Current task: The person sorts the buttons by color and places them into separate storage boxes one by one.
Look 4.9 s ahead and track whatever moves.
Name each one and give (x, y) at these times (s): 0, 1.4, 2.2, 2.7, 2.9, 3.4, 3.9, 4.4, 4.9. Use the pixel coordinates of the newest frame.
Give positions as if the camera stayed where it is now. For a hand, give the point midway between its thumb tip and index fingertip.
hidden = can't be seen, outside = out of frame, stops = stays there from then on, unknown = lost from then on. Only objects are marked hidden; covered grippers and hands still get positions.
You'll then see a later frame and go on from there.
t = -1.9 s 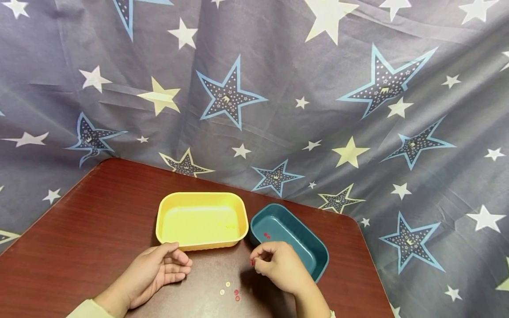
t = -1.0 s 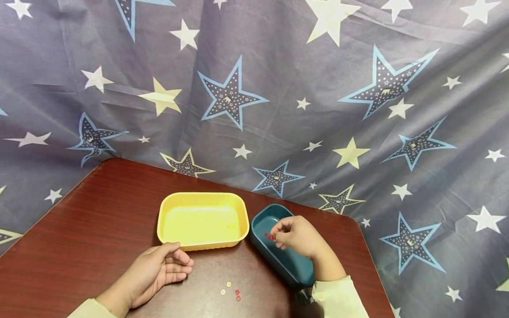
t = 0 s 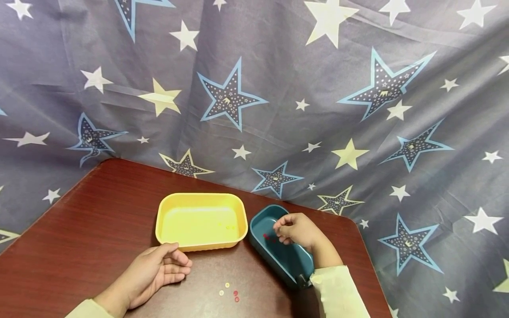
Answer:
small yellow button: (227, 284) (227, 284) hidden hidden hidden (226, 282) (227, 281) (232, 264) (240, 236)
right hand: (270, 230) (224, 278) (224, 284) (224, 287) (225, 285) (224, 281) (222, 279) (228, 264) (234, 234)

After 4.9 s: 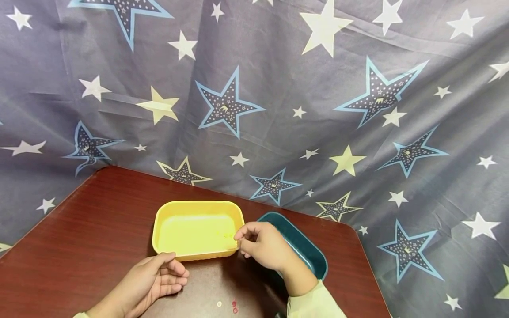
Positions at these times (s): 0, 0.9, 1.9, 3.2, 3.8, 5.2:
small yellow button: (238, 243) (229, 225) hidden hidden hidden hidden
right hand: (232, 241) (224, 223) (235, 266) (234, 309) (235, 311) (235, 301)

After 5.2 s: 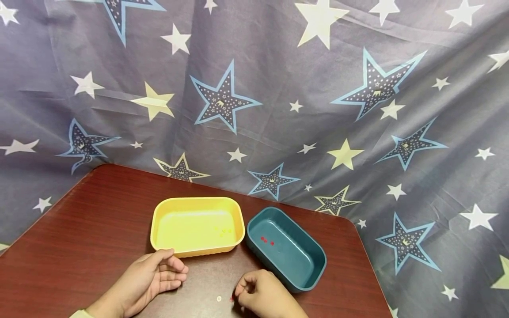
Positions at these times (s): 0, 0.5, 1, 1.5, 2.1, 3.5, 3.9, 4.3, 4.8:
small red button: hidden (245, 286) (261, 259) (274, 234) (276, 234) hidden (269, 245) stops
right hand: (234, 296) (241, 284) (256, 256) (268, 233) (269, 234) (244, 269) (225, 287) (214, 296) (215, 298)

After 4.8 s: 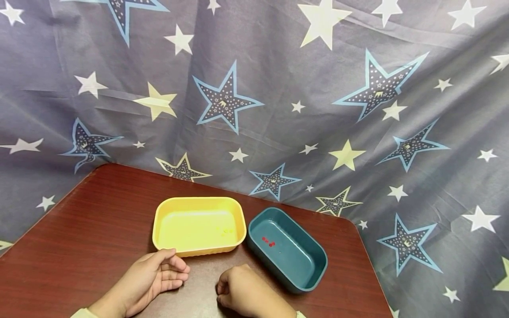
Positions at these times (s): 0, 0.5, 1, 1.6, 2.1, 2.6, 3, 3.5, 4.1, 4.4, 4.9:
small yellow button: hidden hidden hidden hidden (222, 291) (228, 275) (230, 252) (226, 230) (226, 218) hidden hidden
right hand: (216, 297) (217, 299) (214, 302) (215, 298) (219, 290) (227, 273) (226, 250) (223, 229) (221, 218) (223, 217) (231, 217)

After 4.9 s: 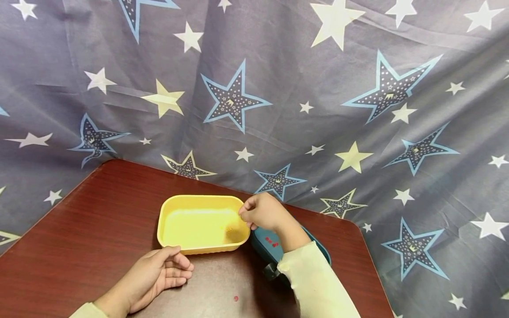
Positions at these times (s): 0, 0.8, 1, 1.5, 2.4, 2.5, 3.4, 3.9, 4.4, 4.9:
small red button: (235, 299) (235, 299) hidden hidden (238, 295) (239, 292) (276, 236) (279, 237) hidden hidden
right hand: (236, 216) (239, 287) (233, 294) (231, 296) (233, 292) (235, 288) (270, 235) (273, 236) stops

